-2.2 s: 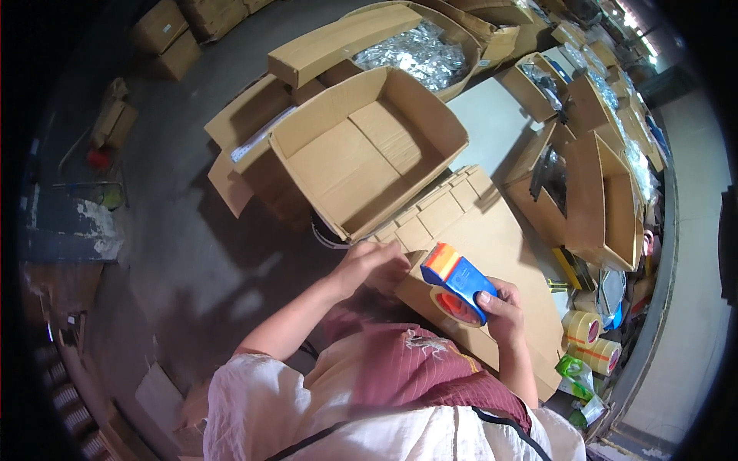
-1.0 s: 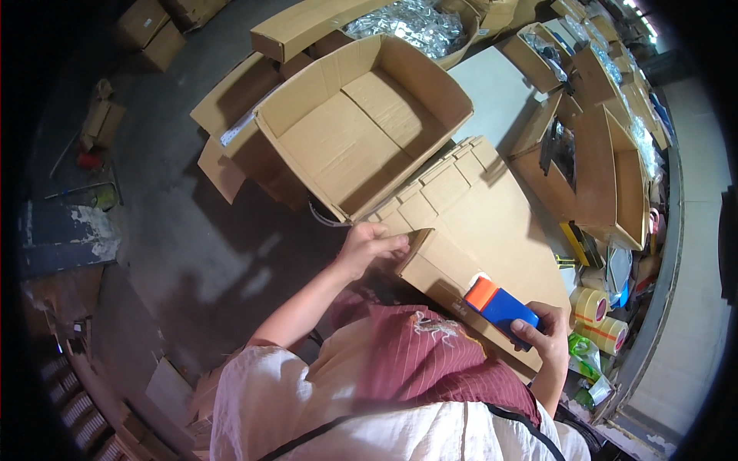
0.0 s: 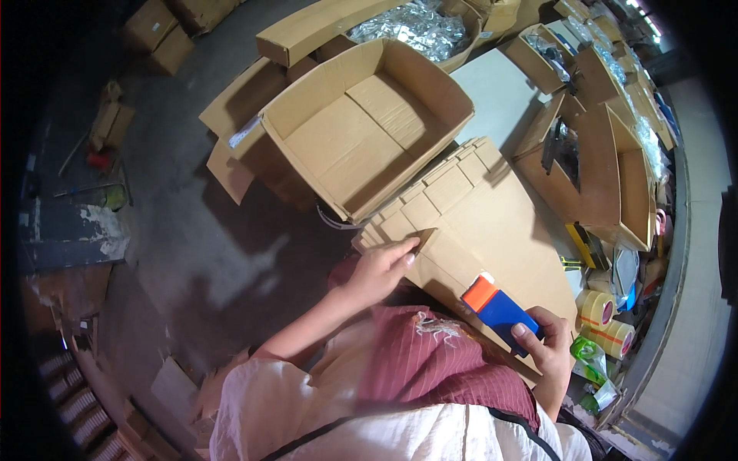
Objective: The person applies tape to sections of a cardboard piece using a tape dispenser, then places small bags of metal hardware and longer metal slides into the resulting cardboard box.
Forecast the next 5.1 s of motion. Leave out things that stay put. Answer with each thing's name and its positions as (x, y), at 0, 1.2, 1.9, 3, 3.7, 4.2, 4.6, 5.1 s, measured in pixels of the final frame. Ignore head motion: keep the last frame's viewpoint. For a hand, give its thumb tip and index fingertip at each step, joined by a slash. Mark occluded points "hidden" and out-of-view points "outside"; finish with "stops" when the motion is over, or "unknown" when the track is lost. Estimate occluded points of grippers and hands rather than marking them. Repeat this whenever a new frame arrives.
blue and orange tape dispenser: (497, 309) (493, 308) (516, 313) (541, 351) (540, 342) (563, 363) (553, 361) (538, 357)
long narrow folded cardboard box: (465, 294) (479, 301) (470, 295) (476, 303) (499, 321) (514, 324) (518, 328) (521, 328)
left hand: (415, 259)/(416, 238) (400, 286)/(437, 234) (364, 264)/(398, 216) (383, 275)/(428, 239) (475, 338)/(523, 333) (472, 333)/(517, 329) (511, 360)/(536, 350) (552, 335)/(554, 334)
right hand: (515, 328)/(517, 329) (517, 331)/(512, 325) (533, 326)/(533, 332) (551, 359)/(561, 358) (549, 350)/(558, 357) (571, 374)/(576, 373) (550, 360)/(561, 358) (555, 383)/(561, 382)

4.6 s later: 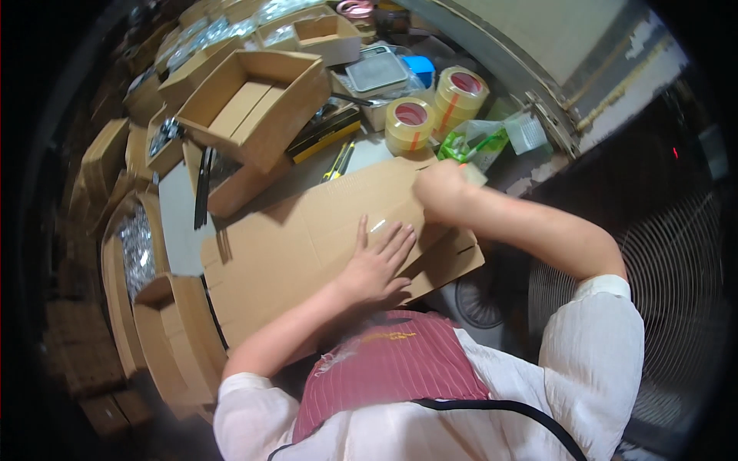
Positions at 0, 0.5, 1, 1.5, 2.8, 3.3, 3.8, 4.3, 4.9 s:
blue and orange tape dispenser: (436, 216) (401, 256) (401, 256) (401, 256) (432, 316) (488, 337) (516, 320) (500, 320) (465, 314)
long narrow folded cardboard box: (369, 265) (362, 269) (360, 276) (387, 277) (370, 311) (364, 321) (379, 332) (378, 337) (370, 341)
left hand: (409, 277)/(412, 239) (408, 208)/(415, 198) (440, 219)/(441, 214) (434, 236)/(430, 236) (447, 284)/(440, 289) (456, 285)/(451, 292) (440, 303)/(443, 303) (427, 311)/(431, 307) (419, 317)/(425, 310)
right hand: (433, 221)/(440, 201) (458, 228)/(461, 217) (452, 242)/(469, 237) (429, 272)/(444, 265) (440, 324)/(454, 316) (477, 348)/(464, 323) (521, 313)/(516, 305) (500, 315)/(511, 308) (460, 316)/(467, 302)

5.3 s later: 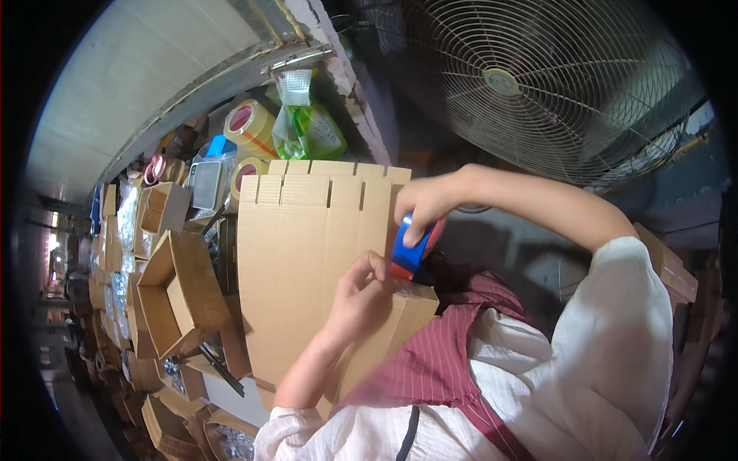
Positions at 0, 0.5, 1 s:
blue and orange tape dispenser: (413, 244) (329, 183) (326, 234)
left hand: (389, 277)/(382, 275) (393, 273)/(406, 267) (400, 272)/(401, 274)
right hand: (416, 246)/(412, 237) (355, 197)/(358, 169) (355, 244)/(347, 234)

